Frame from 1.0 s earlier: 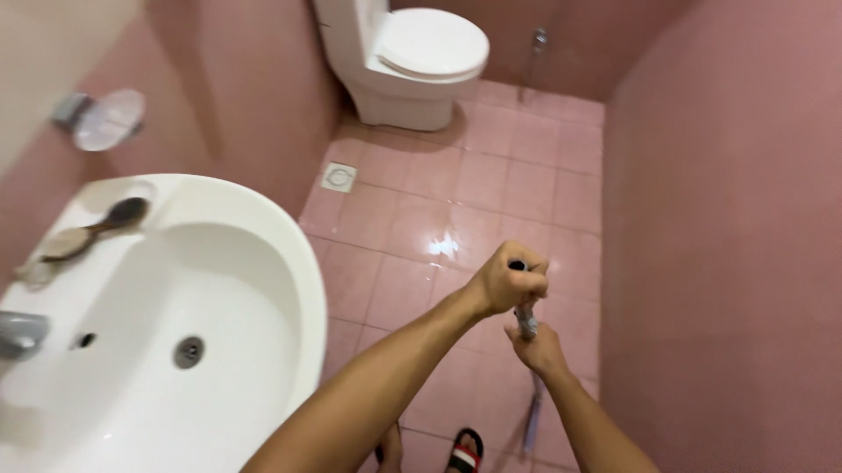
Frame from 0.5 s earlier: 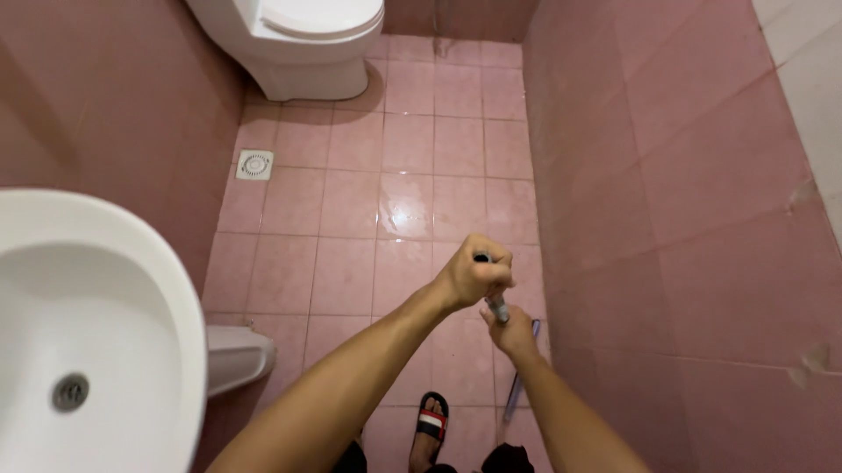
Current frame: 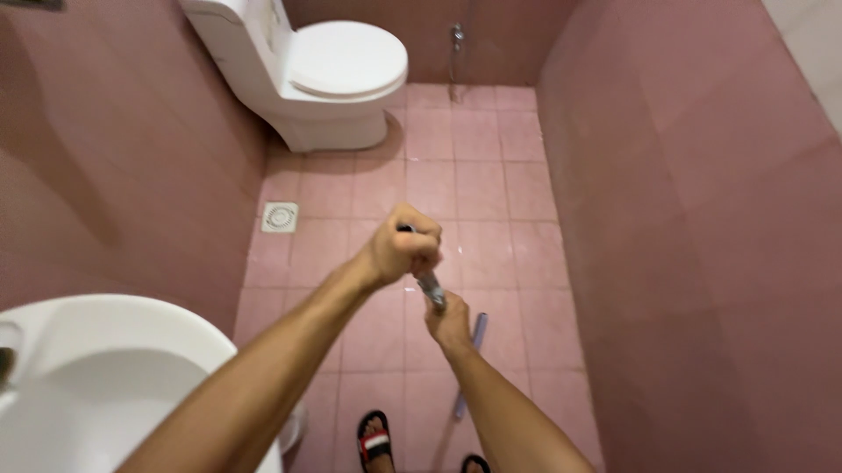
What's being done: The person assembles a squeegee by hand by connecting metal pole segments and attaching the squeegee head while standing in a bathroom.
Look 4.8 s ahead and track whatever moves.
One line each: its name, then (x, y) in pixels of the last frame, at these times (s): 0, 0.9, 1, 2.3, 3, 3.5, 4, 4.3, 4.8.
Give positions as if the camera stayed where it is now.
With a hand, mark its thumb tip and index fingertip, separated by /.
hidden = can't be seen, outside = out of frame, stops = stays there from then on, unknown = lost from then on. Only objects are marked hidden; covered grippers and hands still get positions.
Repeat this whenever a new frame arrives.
metal pole squeegee with blue head: (446, 319) (459, 330) (478, 342) (415, 305) (453, 327) (570, 410) (540, 388) (467, 355) (482, 310)
left hand: (430, 253)/(414, 261) (440, 269)/(422, 272) (463, 284)/(444, 286) (437, 226)/(410, 223) (478, 277)/(454, 277) (587, 358)/(564, 368) (546, 334)/(523, 343) (460, 296)/(436, 309) (437, 279)/(440, 244)
right hand: (427, 293)/(430, 302) (434, 307)/(449, 319) (452, 317)/(467, 332) (402, 278)/(410, 291) (436, 305)/(453, 317) (533, 378)/(545, 388) (504, 359)/(513, 368) (437, 332)/(448, 335) (457, 306)/(474, 319)

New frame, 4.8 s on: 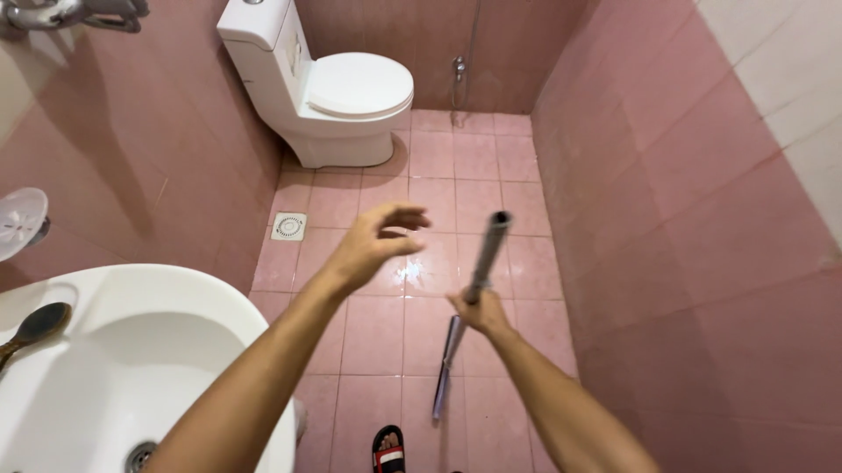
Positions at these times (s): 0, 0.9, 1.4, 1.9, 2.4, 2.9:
metal pole squeegee with blue head: (471, 301) (719, 241) (754, 281) (768, 323) outside outside
left hand: (422, 246)/(426, 220) (457, 217)/(462, 184) (450, 249)/(459, 218) (449, 297)/(460, 252) (523, 394)/(515, 337) (589, 433)/(562, 361)
right hand: (448, 297)/(464, 309) (698, 191)/(700, 223) (750, 205)/(749, 244) (771, 238)/(772, 280) outside outside

